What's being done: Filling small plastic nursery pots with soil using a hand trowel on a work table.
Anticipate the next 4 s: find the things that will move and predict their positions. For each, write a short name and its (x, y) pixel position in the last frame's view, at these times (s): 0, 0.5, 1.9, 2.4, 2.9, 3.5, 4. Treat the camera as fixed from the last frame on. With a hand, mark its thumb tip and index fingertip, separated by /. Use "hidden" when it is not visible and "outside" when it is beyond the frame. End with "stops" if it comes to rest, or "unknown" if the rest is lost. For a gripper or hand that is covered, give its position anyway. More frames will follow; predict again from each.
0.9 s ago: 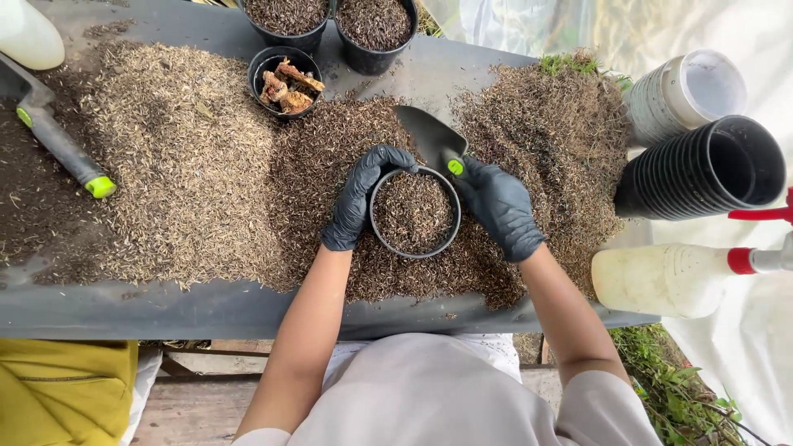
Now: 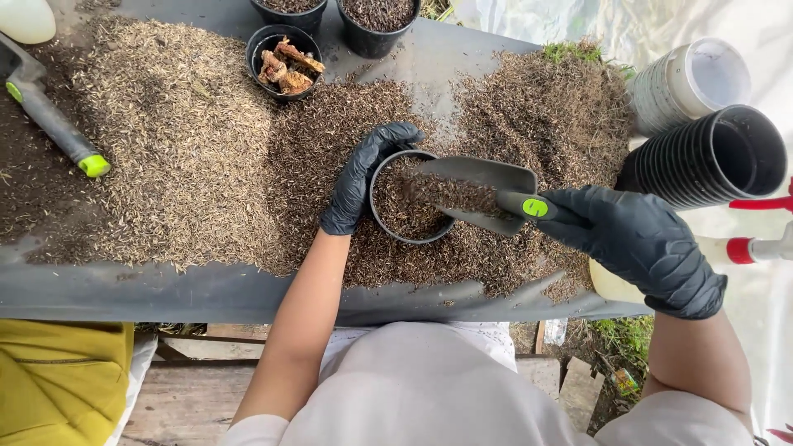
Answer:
grey hand trowel with green accents: (511, 201) (531, 224) (515, 170) (524, 177) (502, 185) (536, 167) (529, 183)
left hand: (380, 143)/(411, 130) (381, 142)/(417, 138) (350, 139)/(403, 121) (356, 132)/(371, 121) (387, 198)/(381, 164) (386, 191)/(382, 162) (408, 244)/(361, 171)
right hand: (540, 230)/(522, 196) (572, 244)/(564, 208) (513, 207)/(530, 188) (534, 198)/(548, 185) (521, 198)/(515, 181) (562, 188)/(573, 171) (422, 252)/(466, 167)

